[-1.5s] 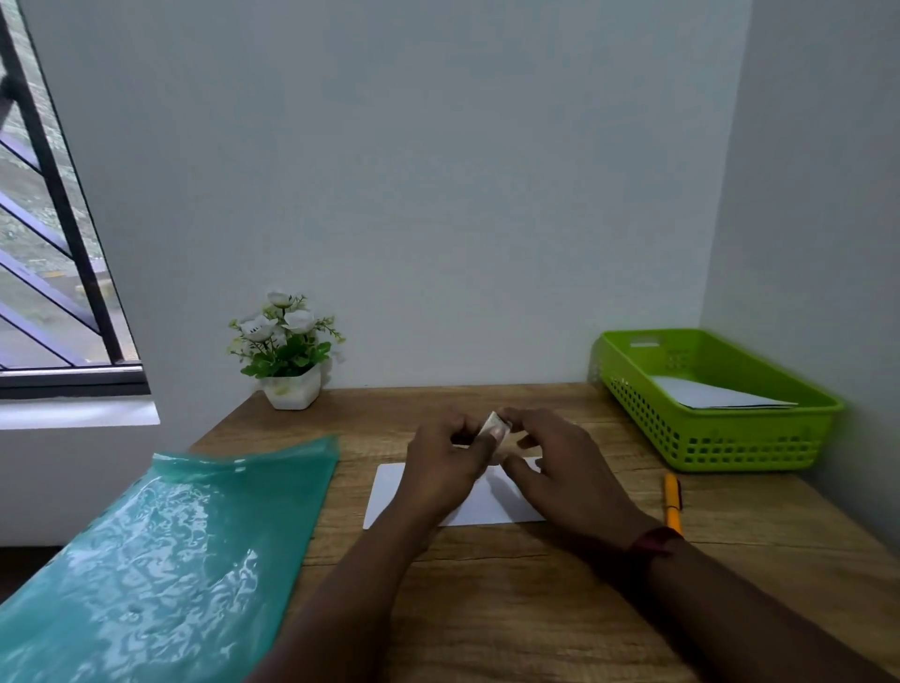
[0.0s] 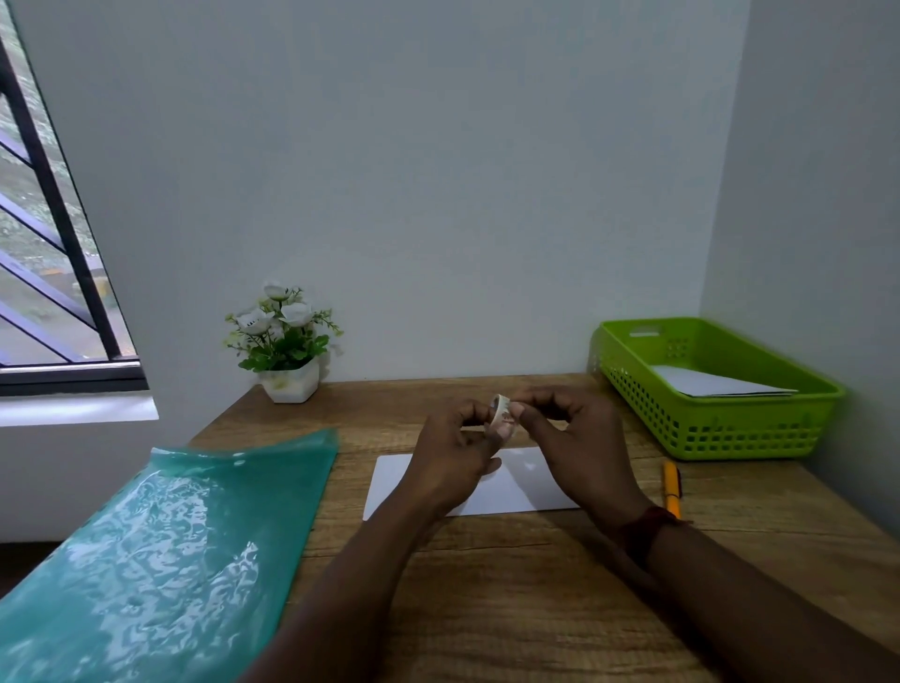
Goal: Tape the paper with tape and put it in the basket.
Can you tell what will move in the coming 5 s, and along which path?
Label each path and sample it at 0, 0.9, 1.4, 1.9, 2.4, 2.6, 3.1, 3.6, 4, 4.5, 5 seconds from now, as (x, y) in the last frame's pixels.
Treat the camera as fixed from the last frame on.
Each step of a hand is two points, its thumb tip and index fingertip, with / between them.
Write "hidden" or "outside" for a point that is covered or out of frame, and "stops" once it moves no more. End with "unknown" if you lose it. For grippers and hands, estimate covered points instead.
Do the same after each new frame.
small roll of printed tape: (501, 414) (503, 409) (506, 423) (493, 422) (486, 418) (484, 418) (411, 402) (385, 430) stops
small piece of printed tape: hidden hidden hidden hidden hidden (504, 416) (527, 405) (559, 399) (591, 398) (596, 444) (585, 449)
left hand: (511, 419)/(513, 419) (494, 411)/(510, 409) (493, 420)/(507, 424) (479, 419)/(491, 428) (472, 414)/(484, 427) (471, 412)/(481, 426) (401, 412)/(405, 398) (375, 429)/(383, 422) (462, 418)/(468, 389) (585, 443)/(583, 434) (584, 451)/(587, 435)
right hand: (516, 404)/(510, 399) (521, 393)/(517, 390) (519, 409)/(520, 392) (513, 410)/(506, 405) (512, 411)/(505, 404) (516, 405)/(511, 400) (531, 398)/(533, 389) (564, 396)/(568, 387) (611, 392)/(587, 385) (602, 447)/(565, 398) (583, 440)/(553, 403)

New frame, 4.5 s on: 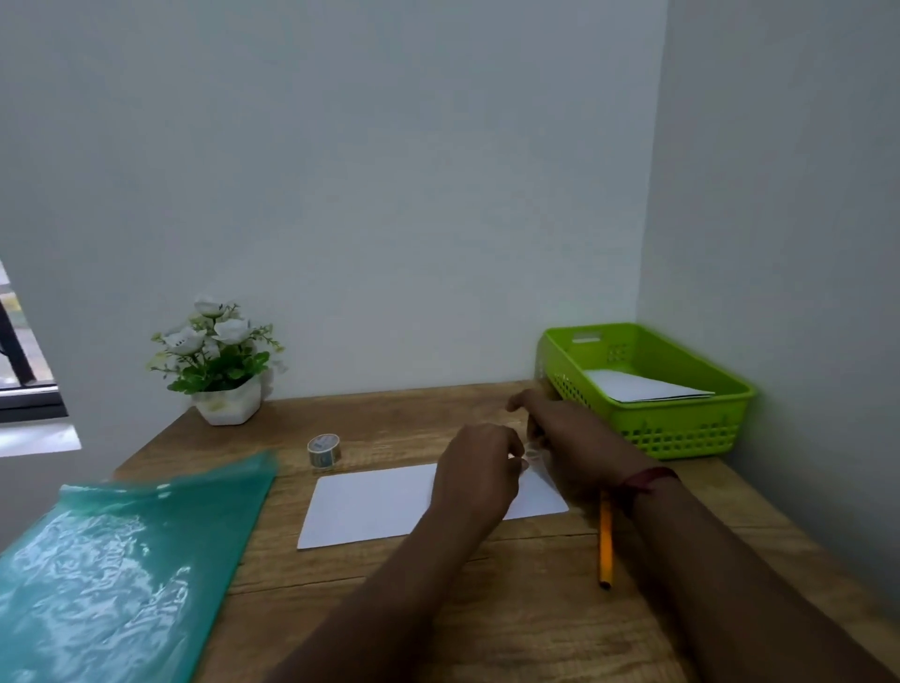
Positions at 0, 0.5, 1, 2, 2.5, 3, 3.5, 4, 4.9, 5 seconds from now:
white paper envelope: (422, 500) (422, 500) (422, 500) (422, 500) (422, 500) (438, 474) (429, 479) (428, 483) (461, 405) (468, 397)
small piece of printed tape: (532, 455) (522, 460) (527, 460) (523, 458) (523, 458) (522, 458) (481, 424) (468, 418) (438, 331) (438, 326)
left hand: (526, 453)/(524, 443) (526, 460)/(529, 443) (523, 465)/(528, 450) (525, 491)/(520, 474) (390, 450)/(392, 427) (400, 473)/(378, 455) (397, 459)/(365, 479) (411, 464)/(393, 492) (433, 417)/(429, 421) (449, 427)/(438, 425)
right hand: (543, 455)/(506, 408) (525, 449)/(496, 413) (536, 452)/(508, 421) (534, 497)/(527, 479) (518, 450)/(493, 438) (381, 537)/(407, 516) (402, 516)/(440, 517) (421, 491)/(445, 497) (496, 415)/(493, 432) (506, 404)/(499, 420)

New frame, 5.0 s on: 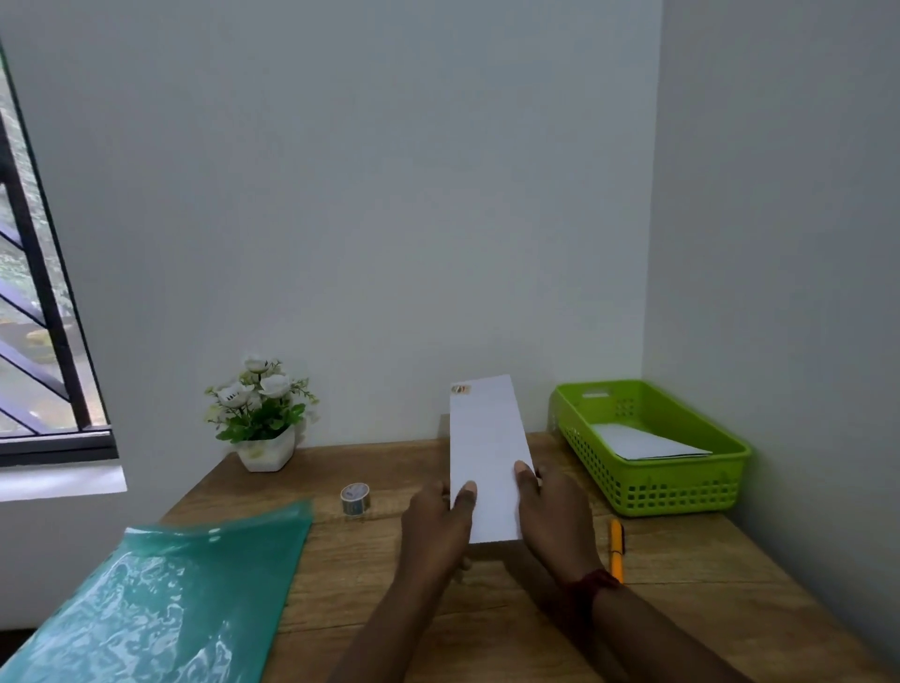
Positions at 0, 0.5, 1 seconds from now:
white paper envelope: (489, 455) (604, 411) (669, 412)
small piece of printed tape: (461, 389) (550, 351) (603, 388)
left hand: (471, 480)/(460, 477) (585, 448)/(591, 450) (635, 431)/(639, 439)
right hand: (522, 460)/(515, 474) (652, 419)/(655, 457) (699, 411)/(710, 421)

